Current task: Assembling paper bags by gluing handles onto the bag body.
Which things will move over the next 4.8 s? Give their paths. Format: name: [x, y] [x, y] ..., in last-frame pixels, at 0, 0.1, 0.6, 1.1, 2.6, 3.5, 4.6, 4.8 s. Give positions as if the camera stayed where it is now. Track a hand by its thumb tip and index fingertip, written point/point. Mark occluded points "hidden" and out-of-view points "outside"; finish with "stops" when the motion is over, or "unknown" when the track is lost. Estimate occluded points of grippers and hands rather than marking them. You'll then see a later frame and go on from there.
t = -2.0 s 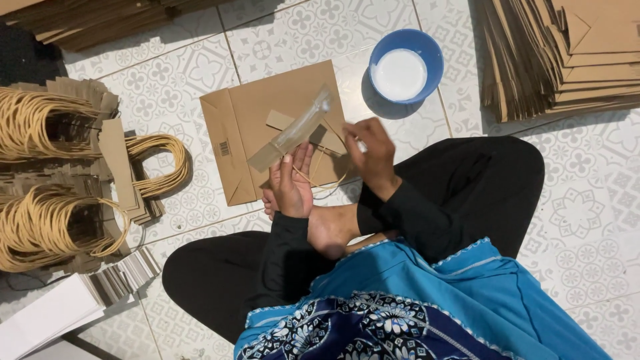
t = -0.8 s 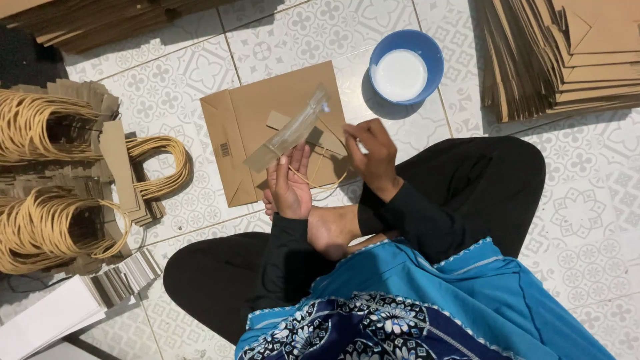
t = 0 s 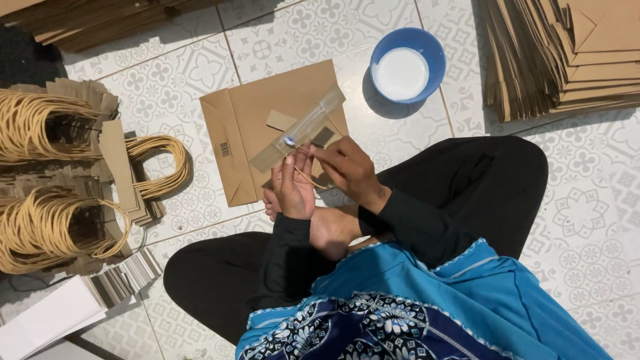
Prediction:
thin glue brush with blue tip: [310, 150] [323, 140] [303, 157] [300, 160] [317, 139] [299, 170] [344, 124] [355, 114]
left hand: [290, 157]/[291, 150] [291, 157]/[290, 147] [307, 155]/[309, 138] [307, 152]/[307, 132] [305, 153]/[302, 133] [304, 153]/[304, 134] [306, 157]/[299, 136] [304, 158]/[300, 139]
right hand: [322, 156]/[315, 147] [331, 144]/[328, 137] [313, 161]/[310, 155] [312, 160]/[307, 156] [325, 150]/[320, 145] [312, 170]/[304, 167] [349, 126]/[345, 122] [363, 115]/[364, 109]

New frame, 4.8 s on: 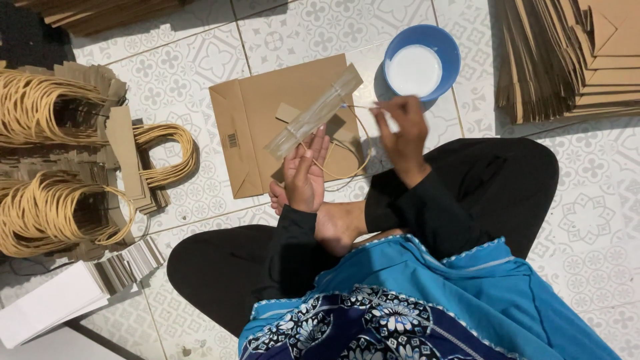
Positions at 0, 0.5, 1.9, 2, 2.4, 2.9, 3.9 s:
twine handle with cardboard strip: [314, 113] [308, 115] [321, 118] [323, 117] [318, 111] [422, 37] [356, 158]
twine handle with cardboard strip: [289, 114] [289, 114] [289, 114] [289, 114] [289, 114] [297, 120] [291, 138]
thin glue brush with blue tip: [366, 108] [418, 76] [419, 87] stops
left hand: [311, 151]/[308, 131] [310, 148]/[302, 128] [318, 154]/[315, 135] [319, 155]/[319, 137] [309, 147]/[308, 131] [323, 139]/[316, 132] [318, 140]/[322, 117]
right hand: [373, 110]/[374, 103] [427, 90]/[424, 75] [350, 115]/[356, 112] [354, 112]/[357, 112] [369, 121]/[356, 124] [426, 88]/[415, 77] [405, 151]/[399, 152]

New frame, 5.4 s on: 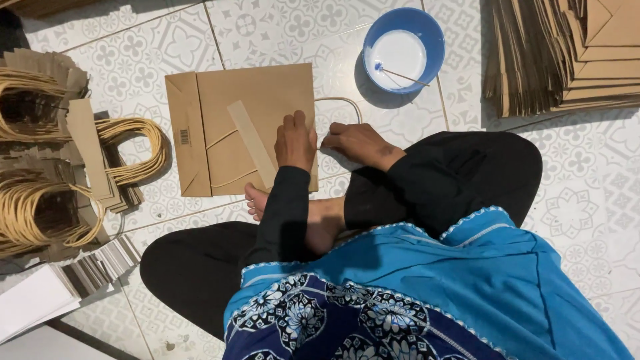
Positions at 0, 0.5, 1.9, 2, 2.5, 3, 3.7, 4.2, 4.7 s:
left hand: [308, 132]/[302, 120] [300, 121]/[301, 121] [301, 126]/[302, 125] stops

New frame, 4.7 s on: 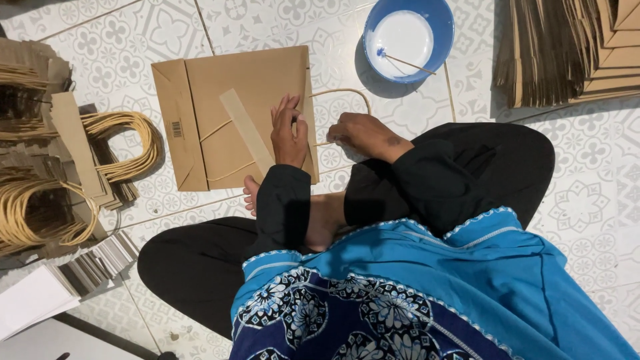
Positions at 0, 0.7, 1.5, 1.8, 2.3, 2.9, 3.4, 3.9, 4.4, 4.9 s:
twine handle with cardboard strip: [335, 91] [335, 92] [320, 96] [320, 96] [320, 96] [331, 99] stops
right hand: [341, 143]/[334, 139] [340, 145]/[334, 142] [330, 97]/[326, 95] [333, 94]/[324, 96] [334, 94]/[324, 96] [333, 148]/[326, 146] [336, 144]/[328, 146] stops

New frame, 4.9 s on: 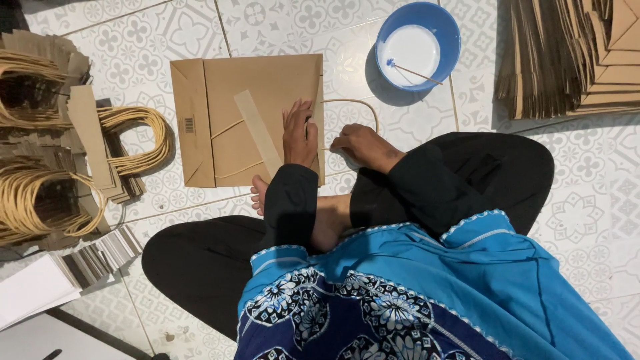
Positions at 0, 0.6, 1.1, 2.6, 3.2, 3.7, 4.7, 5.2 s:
brown paper bag: [250, 121] [243, 119] [243, 119] [253, 98] [261, 92] [249, 80] [254, 92] [254, 92]
twine handle with cardboard strip: [342, 100] [339, 96] [361, 77] stops
twine handle with cardboard strip: [259, 133] [259, 133] [259, 133] [266, 110] [244, 130] [148, 172] [224, 159] [228, 146]
left hand: [311, 119]/[314, 113] [321, 121]/[316, 96] [311, 117]/[306, 110] [264, 116]/[239, 96] [209, 139]/[203, 131] [123, 178]/[117, 176] [189, 162]/[184, 156] [199, 148]/[195, 146]
right hand: [340, 146]/[333, 149] [339, 151]/[330, 152] [275, 88]/[272, 60] [278, 128]/[278, 96] [316, 48]/[317, 31] [305, 142]/[292, 126] [292, 82]/[299, 47] [287, 117]/[291, 84]

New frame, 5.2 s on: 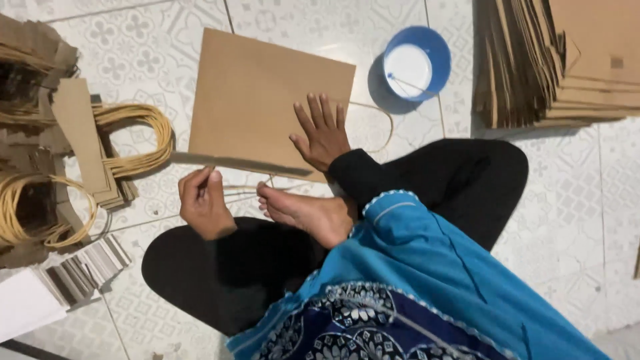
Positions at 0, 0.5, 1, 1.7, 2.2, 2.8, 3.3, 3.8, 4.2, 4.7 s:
twine handle with cardboard strip: [240, 165] [283, 173] [366, 160] [351, 136] [344, 154] [358, 141] [345, 139] stops
thin glue brush with blue tip: [412, 86] [412, 86] [412, 86] [424, 68] [420, 91] [428, 78] [394, 110] [393, 110] [380, 141] [379, 156]
left hand: [218, 168]/[213, 165] [252, 172]/[249, 166] [321, 159]/[298, 141] [316, 161]/[303, 148] [330, 161]/[300, 156] [339, 160]/[313, 135] [338, 169]/[319, 144] stops
right hand: [293, 135]/[298, 103] [300, 128]/[299, 108] [375, 141]/[374, 120] [442, 72]/[442, 74] [438, 90]/[431, 92] [448, 89]/[445, 86] [415, 119]/[412, 114] [413, 118]/[409, 113] [408, 140]/[400, 133] [405, 150]/[399, 147]

